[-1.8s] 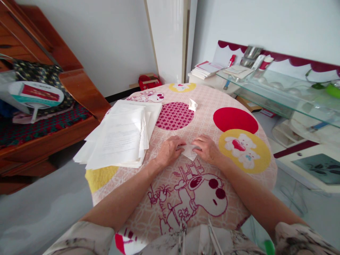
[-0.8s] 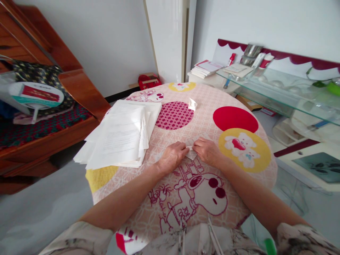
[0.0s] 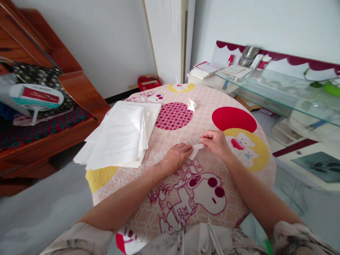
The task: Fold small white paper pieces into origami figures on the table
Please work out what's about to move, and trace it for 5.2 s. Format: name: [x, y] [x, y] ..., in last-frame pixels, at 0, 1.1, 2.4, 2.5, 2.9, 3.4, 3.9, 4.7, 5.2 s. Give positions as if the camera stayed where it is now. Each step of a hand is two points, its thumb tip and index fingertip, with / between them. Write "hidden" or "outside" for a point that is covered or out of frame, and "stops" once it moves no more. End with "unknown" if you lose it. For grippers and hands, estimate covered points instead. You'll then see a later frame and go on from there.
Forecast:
left hand: [187, 155]/[194, 151] [185, 154]/[195, 148] [183, 153]/[194, 147] [183, 152]/[194, 147] [184, 152]/[194, 149] [184, 153]/[192, 149] [185, 149]/[189, 146] [186, 153]/[193, 149] [186, 154]/[192, 151]
right hand: [201, 140]/[200, 140] [202, 146]/[200, 146] [204, 143]/[198, 138] [204, 141]/[198, 138] [201, 145]/[200, 147] [195, 149]/[196, 149] [192, 148]/[194, 148] [200, 142]/[198, 145] [196, 145]/[193, 147]

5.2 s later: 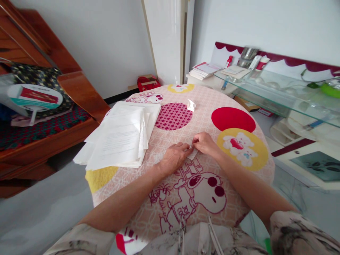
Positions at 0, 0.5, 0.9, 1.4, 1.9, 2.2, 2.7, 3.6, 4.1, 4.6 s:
small folded white paper triangle: [193, 153] [195, 149] [188, 155] [189, 148] [188, 147] [187, 148] [193, 143] [186, 149] stops
left hand: [186, 154]/[191, 151] [186, 154]/[192, 151] [183, 150]/[186, 152] [183, 144]/[184, 134] [180, 146]/[183, 133] [170, 147]/[180, 136] [187, 154]/[191, 149] [178, 150]/[182, 142] [185, 157]/[186, 155] [181, 155]/[182, 157]
right hand: [195, 145]/[193, 147] [206, 144]/[207, 144] [190, 150]/[190, 155] [190, 155]/[194, 160] [190, 155]/[193, 160] [189, 155]/[192, 159] [190, 155]/[191, 157] [198, 149]/[193, 141] [192, 155]/[191, 155] [196, 153]/[196, 159]

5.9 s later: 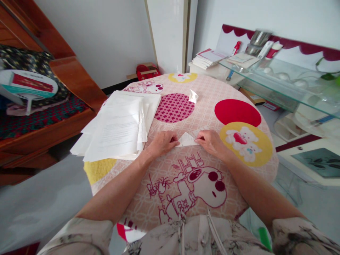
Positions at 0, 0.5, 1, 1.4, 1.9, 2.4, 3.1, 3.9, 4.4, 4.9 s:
left hand: [177, 143]/[175, 144] [177, 142]/[175, 144] [177, 143]/[175, 144] [178, 145]/[190, 145] [183, 148]/[194, 148] [183, 148]/[193, 148] [182, 147]/[193, 147] [181, 147]/[184, 151] [168, 145]/[169, 151] [181, 142]/[184, 133]
right hand: [197, 140]/[199, 143] [197, 140]/[199, 143] [197, 140]/[199, 143] [196, 140]/[199, 143] [196, 139]/[198, 143] [198, 136]/[195, 139] [202, 142]/[199, 144] [195, 142]/[191, 146] stops

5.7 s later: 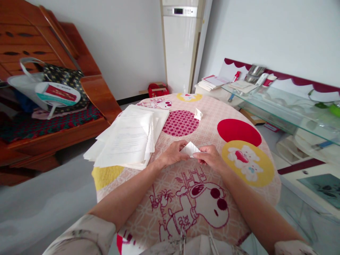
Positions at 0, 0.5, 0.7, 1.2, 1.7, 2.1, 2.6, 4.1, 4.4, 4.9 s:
small folded white paper triangle: [191, 149] [195, 146] [197, 142] [187, 148] [188, 148] [188, 147] [190, 150] [193, 144] [191, 144] [191, 163]
left hand: [187, 158]/[191, 151] [181, 151]/[183, 144] [184, 145]/[183, 141] [184, 140]/[186, 141] [187, 144]/[186, 141] [187, 140]/[186, 145] [188, 140]/[188, 146] [194, 149]/[195, 151] [192, 143]/[188, 152] [193, 154]/[190, 159]
right hand: [194, 155]/[198, 160] [199, 151]/[206, 157] [201, 146]/[205, 154] [197, 152]/[189, 147] [195, 151]/[195, 156] [195, 152]/[196, 158] [193, 153]/[193, 159] [201, 151]/[194, 147] [192, 154]/[189, 156] [196, 148]/[193, 150]

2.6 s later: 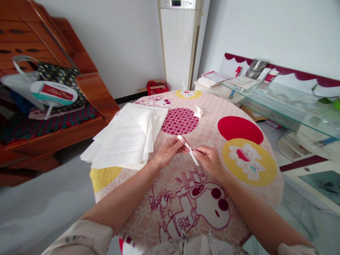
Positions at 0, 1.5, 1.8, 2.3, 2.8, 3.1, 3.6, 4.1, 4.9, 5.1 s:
small folded white paper triangle: [189, 149] [193, 143] [191, 144] [191, 163] [191, 165] [192, 160] [194, 161] [195, 165] [198, 164] [198, 164]
left hand: [187, 139]/[187, 145] [194, 148]/[195, 151] [192, 143]/[187, 151] [193, 154]/[190, 159] [196, 158]/[191, 162] [197, 165]/[192, 157] [196, 155]/[191, 155] [196, 156]/[191, 159] [198, 155]/[193, 146] [199, 156]/[193, 146]
right hand: [193, 152]/[193, 158] [201, 150]/[194, 146] [192, 154]/[188, 155] [196, 148]/[193, 149] [196, 158]/[196, 158] [197, 154]/[195, 157] [197, 151]/[198, 157] [196, 154]/[200, 160] [199, 153]/[199, 156] [198, 154]/[199, 156]

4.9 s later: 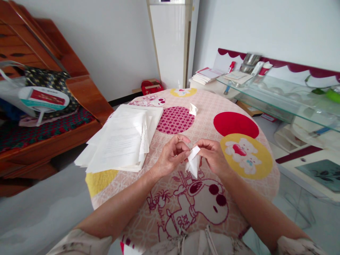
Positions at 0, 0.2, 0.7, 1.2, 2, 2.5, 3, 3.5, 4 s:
small folded white paper triangle: [193, 161] [193, 162] [192, 162] [191, 165] [188, 160] [187, 147] [188, 141] [183, 148] [188, 157]
left hand: [193, 152]/[188, 144] [193, 153]/[188, 144] [194, 154]/[190, 149] [193, 151]/[186, 157] [191, 150]/[185, 157] [181, 144]/[181, 147] [176, 142]/[180, 137] [180, 144]/[180, 145] [190, 151]/[188, 146]
right hand: [194, 151]/[195, 154] [194, 152]/[195, 153] [195, 150]/[199, 159] [193, 149]/[200, 163] [194, 149]/[198, 158] [203, 143]/[200, 148] [202, 143]/[200, 147] [195, 150]/[190, 146] [193, 150]/[192, 153]

